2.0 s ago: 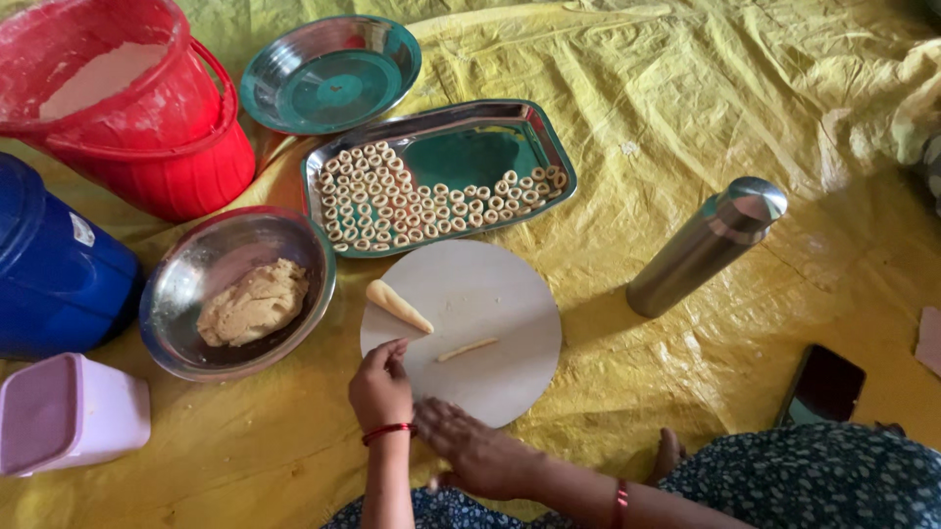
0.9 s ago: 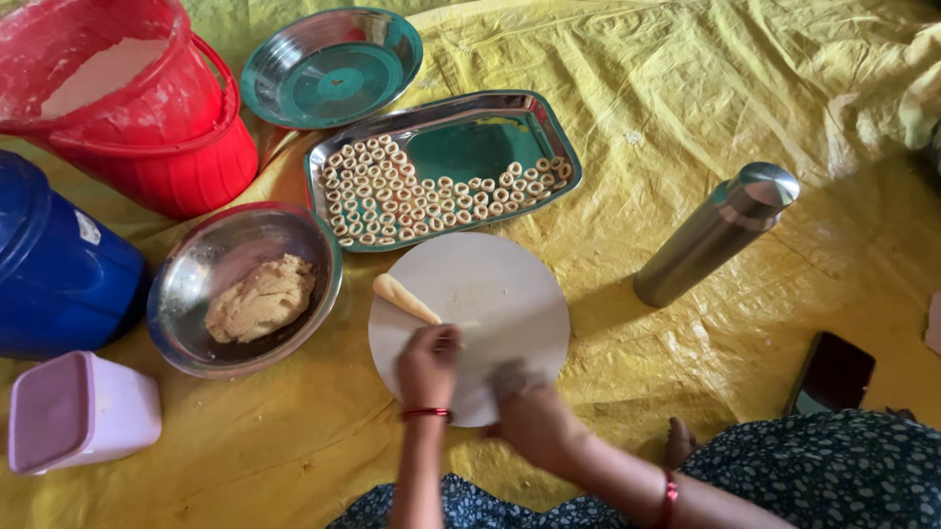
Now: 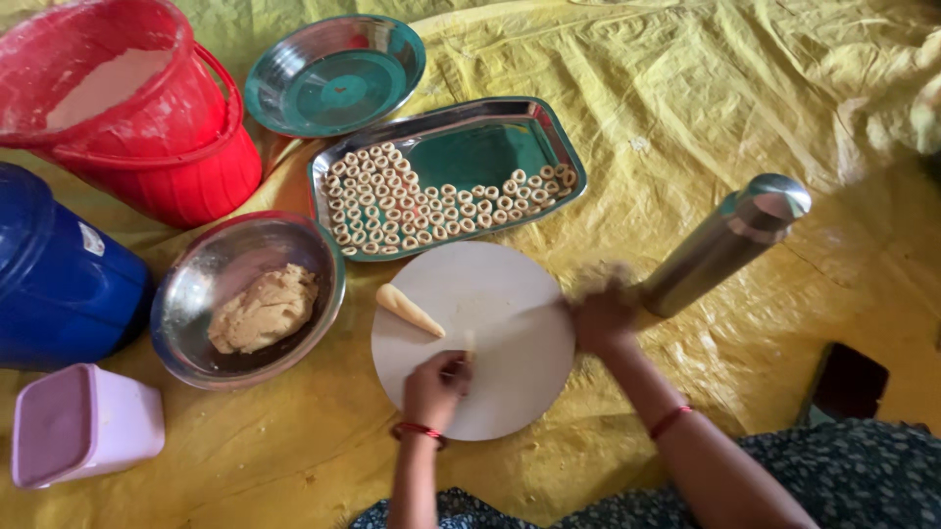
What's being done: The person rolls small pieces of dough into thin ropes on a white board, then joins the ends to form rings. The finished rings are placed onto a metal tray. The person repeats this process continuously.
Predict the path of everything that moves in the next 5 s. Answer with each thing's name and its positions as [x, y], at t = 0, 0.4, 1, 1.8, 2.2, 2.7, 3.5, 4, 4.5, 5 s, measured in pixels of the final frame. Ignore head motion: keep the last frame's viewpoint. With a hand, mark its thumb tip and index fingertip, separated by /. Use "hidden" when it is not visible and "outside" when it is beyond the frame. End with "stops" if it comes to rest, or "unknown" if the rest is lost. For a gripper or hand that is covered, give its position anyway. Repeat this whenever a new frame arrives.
thin dough rope shaped into a ring: [469, 345] [467, 352] [470, 354] [465, 358] [473, 348] [476, 349] [474, 357] [485, 357] [478, 347] [481, 348]
left hand: [466, 366]/[465, 360] [447, 356]/[443, 338] [460, 394]/[444, 356] [459, 397]/[442, 355] [469, 382]/[462, 343] [465, 381]/[459, 345] [460, 383]/[460, 380] [469, 356]/[489, 357] [475, 353]/[474, 342] [468, 347]/[481, 350]
right hand: [559, 316]/[574, 318] [541, 351]/[521, 309] [519, 378]/[498, 335] [492, 392]/[473, 353] [502, 387]/[481, 344] [517, 388]/[494, 343] [506, 360]/[496, 343] [495, 360]/[495, 349] [493, 343]/[488, 330] [489, 350]/[490, 343]

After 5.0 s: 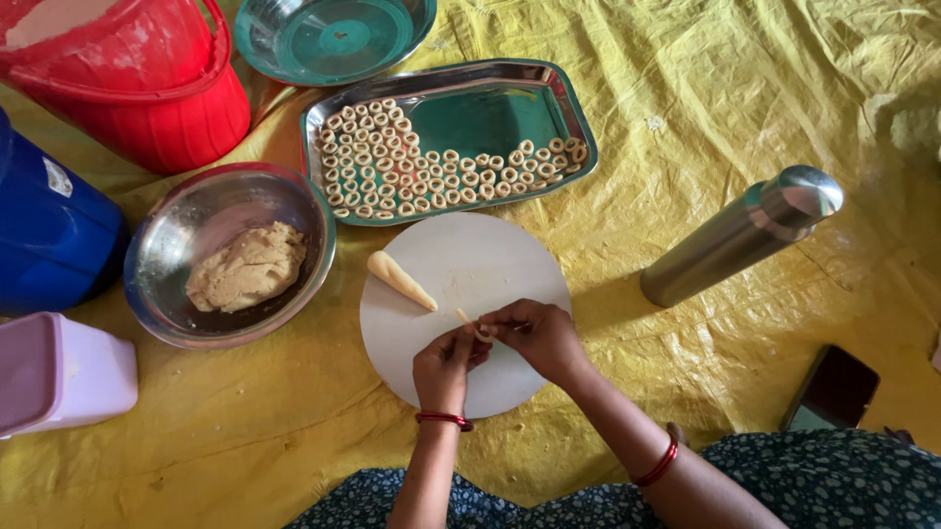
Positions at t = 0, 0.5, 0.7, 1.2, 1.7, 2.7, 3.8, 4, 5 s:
thin dough rope shaped into a ring: [482, 328] [488, 331] [488, 334] [509, 358] [513, 370] [503, 355] [489, 339] [489, 336] [567, 275]
left hand: [468, 325]/[481, 329] [483, 333]/[486, 338] [485, 337]/[493, 344] [494, 349]/[507, 358] [498, 355]/[509, 368] [496, 352]/[503, 359] [474, 340]/[474, 342] [472, 341]/[476, 333] [455, 330]/[465, 323]
right hand: [491, 330]/[491, 323] [496, 330]/[486, 304] [496, 331]/[488, 304] [517, 330]/[494, 317] [509, 356]/[501, 348] [510, 338]/[496, 327] [494, 348]/[487, 328] [496, 342]/[488, 325] [549, 278]/[550, 271]

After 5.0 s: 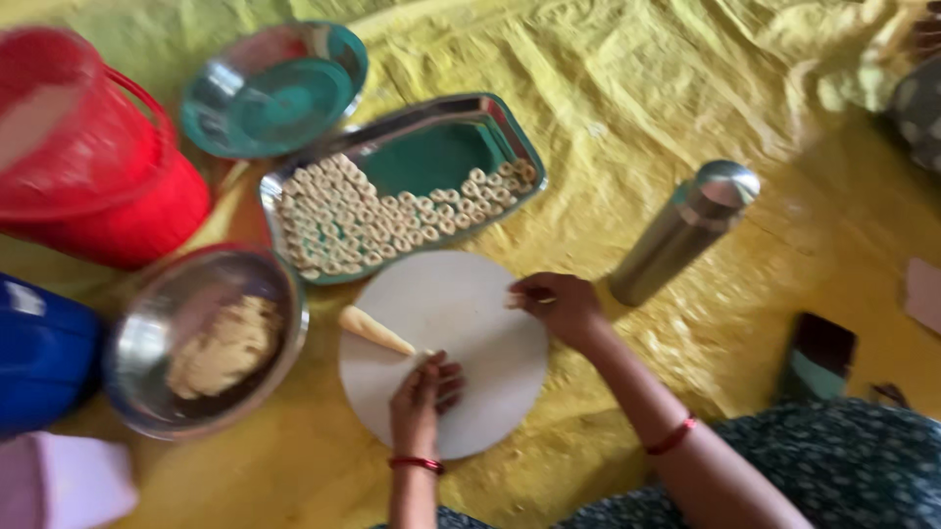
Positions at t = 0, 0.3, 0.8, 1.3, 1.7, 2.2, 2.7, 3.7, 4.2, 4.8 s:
thin dough rope shaped into a ring: [513, 300] [498, 266] [489, 157] [484, 170] stops
thick tapered dough log: [373, 331] [373, 331] [373, 331] [373, 331] [373, 331] [373, 331] [393, 328] [384, 327] stops
small dough piece rolled into a rope: [426, 353] [426, 353] [426, 353] [426, 353] [426, 353] [426, 353] [426, 353] [426, 353] [435, 371] [425, 371]
left hand: [430, 366]/[441, 356] [424, 367]/[430, 355] [428, 372]/[428, 360] [427, 373]/[428, 361] [391, 371]/[376, 356] [368, 384]/[349, 364] [365, 384]/[347, 363] [373, 380]/[359, 359] [377, 380]/[366, 359] [384, 378]/[375, 357]
right hand: [508, 299]/[509, 291] [504, 271]/[504, 263] [504, 155]/[500, 152] [497, 164]/[481, 155] [484, 182]/[463, 164] [418, 372]/[418, 340] [435, 341]/[430, 322] [473, 327]/[467, 321] [454, 374]/[450, 365] [437, 375]/[434, 370]

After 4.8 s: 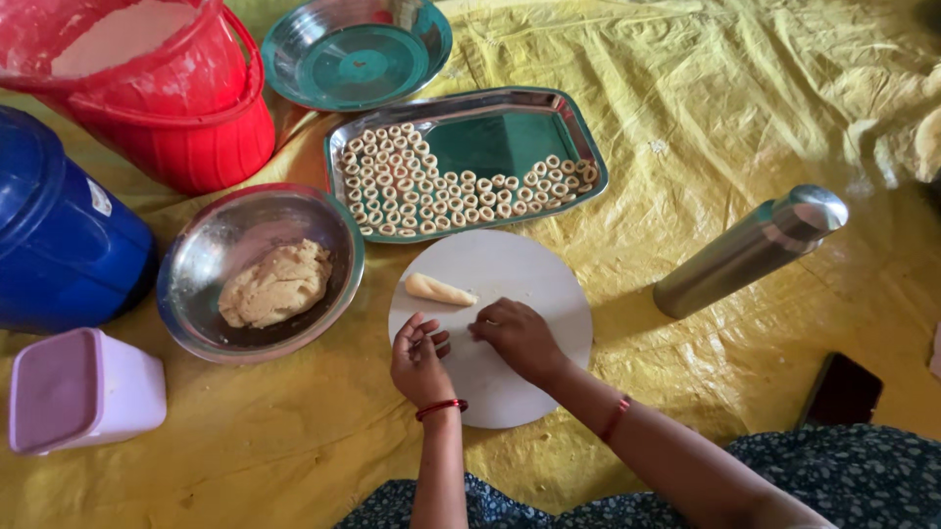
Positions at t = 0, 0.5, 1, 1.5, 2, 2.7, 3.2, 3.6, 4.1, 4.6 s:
left hand: [426, 337]/[421, 316] [431, 337]/[427, 315] [434, 340]/[429, 319] [435, 341]/[431, 321] [436, 340]/[433, 319] [437, 341]/[433, 320] [438, 341]/[436, 321] [439, 342]/[440, 323] stops
right hand: [483, 341]/[480, 336] [515, 391]/[528, 323] [488, 374]/[522, 310] [487, 393]/[521, 320] [510, 355]/[506, 333] [487, 385]/[520, 317] [513, 405]/[529, 331] [507, 405]/[534, 334] [496, 380]/[506, 303] [536, 325]/[514, 287]

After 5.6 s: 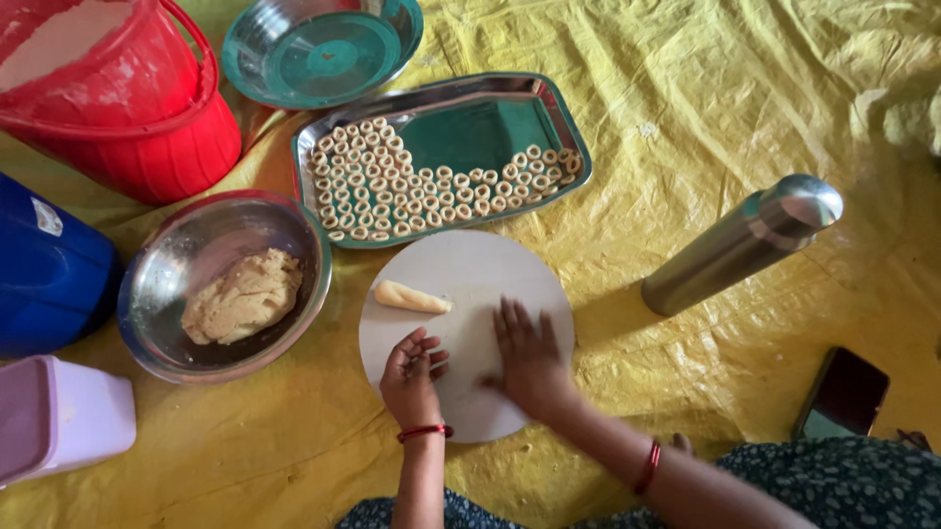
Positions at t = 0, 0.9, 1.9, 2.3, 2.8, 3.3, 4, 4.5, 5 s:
small dough piece rolled into a rope: hidden [500, 339] [503, 325] [501, 319] [499, 312] [515, 308] [506, 324] [508, 329] [505, 310]
right hand: [472, 392]/[498, 312] [472, 413]/[510, 338] [501, 329]/[530, 267] [474, 395]/[506, 321] [470, 370]/[501, 297] [490, 369]/[526, 308] [523, 332]/[521, 326] [471, 395]/[501, 318] [471, 380]/[496, 305]

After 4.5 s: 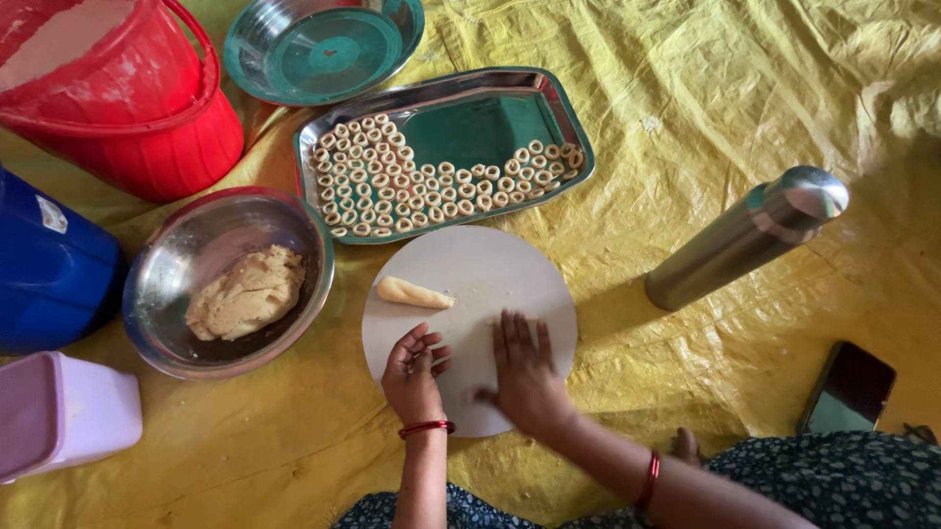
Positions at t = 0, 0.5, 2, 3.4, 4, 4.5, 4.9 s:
small dough piece rolled into a rope: [509, 323] [506, 303] [514, 327] [511, 326] [515, 320] [514, 319] [523, 329]
right hand: [471, 389]/[501, 312] [472, 374]/[497, 299] [469, 400]/[514, 330] [475, 391]/[515, 321] [486, 395]/[532, 323] [491, 378]/[531, 310] [464, 403]/[495, 324]

